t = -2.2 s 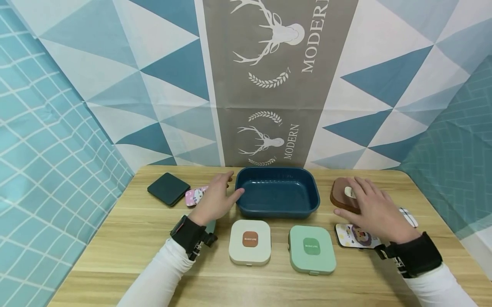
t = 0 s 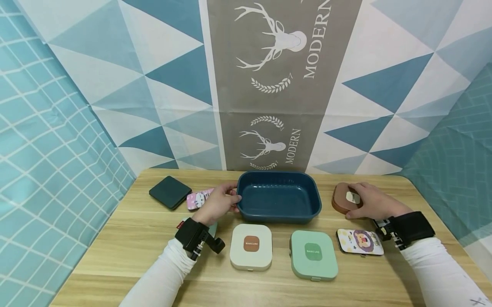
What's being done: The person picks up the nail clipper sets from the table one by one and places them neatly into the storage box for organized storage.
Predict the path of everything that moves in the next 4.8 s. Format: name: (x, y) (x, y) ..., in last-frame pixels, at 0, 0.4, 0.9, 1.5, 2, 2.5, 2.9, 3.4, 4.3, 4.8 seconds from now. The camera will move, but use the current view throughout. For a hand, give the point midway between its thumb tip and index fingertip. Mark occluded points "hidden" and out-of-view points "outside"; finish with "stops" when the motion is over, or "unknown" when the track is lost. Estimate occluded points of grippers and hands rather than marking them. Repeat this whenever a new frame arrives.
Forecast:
brown square nail clipper case: (349, 198) (349, 198) (348, 198) (348, 196) (346, 191) (344, 186) (339, 182) (333, 179) (320, 177) (314, 177)
right hand: (344, 202) (344, 201) (344, 201) (343, 198) (342, 192) (339, 188) (333, 184) (329, 180) (315, 179) (308, 180)

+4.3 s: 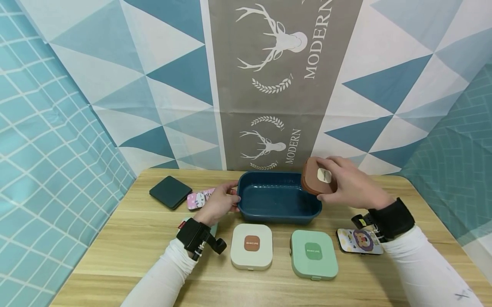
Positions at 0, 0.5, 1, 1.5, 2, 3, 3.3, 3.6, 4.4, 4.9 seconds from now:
brown square nail clipper case: (321, 177) (314, 177) (305, 180) (298, 184) (294, 187) (293, 192) (293, 192) (293, 193) stops
right hand: (315, 179) (308, 180) (299, 182) (292, 186) (287, 190) (285, 194) (286, 195) (286, 196) (285, 198) (285, 200)

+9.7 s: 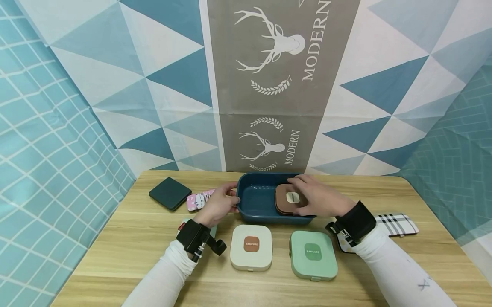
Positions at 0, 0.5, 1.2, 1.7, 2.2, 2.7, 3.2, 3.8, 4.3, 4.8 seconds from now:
right hand: (288, 196) (292, 196) (297, 204) (299, 213) (301, 228) (301, 236) (302, 243) (302, 254) stops

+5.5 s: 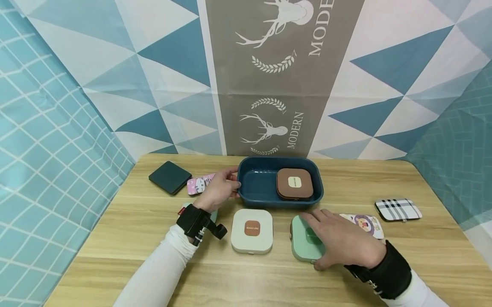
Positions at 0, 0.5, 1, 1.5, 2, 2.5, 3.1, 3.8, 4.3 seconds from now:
mint green square nail clipper case: (314, 237) (314, 237) (314, 237) (313, 236) (314, 233) (311, 225) (307, 210) (301, 198) (295, 189)
right hand: (302, 242) (302, 242) (303, 241) (304, 239) (305, 236) (303, 227) (299, 212) (291, 199) (286, 190)

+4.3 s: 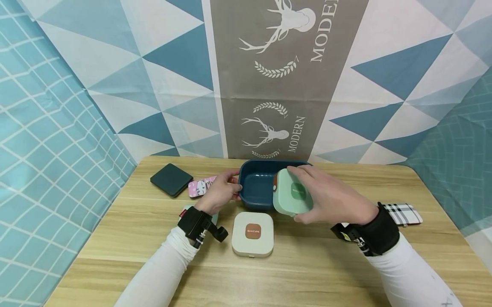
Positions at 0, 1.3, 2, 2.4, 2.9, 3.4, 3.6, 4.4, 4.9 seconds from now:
mint green square nail clipper case: (296, 192) (279, 177) (268, 176) (264, 176) (262, 176) (261, 178) stops
right hand: (288, 193) (271, 177) (260, 175) (256, 175) (253, 175) (252, 176) (252, 177) stops

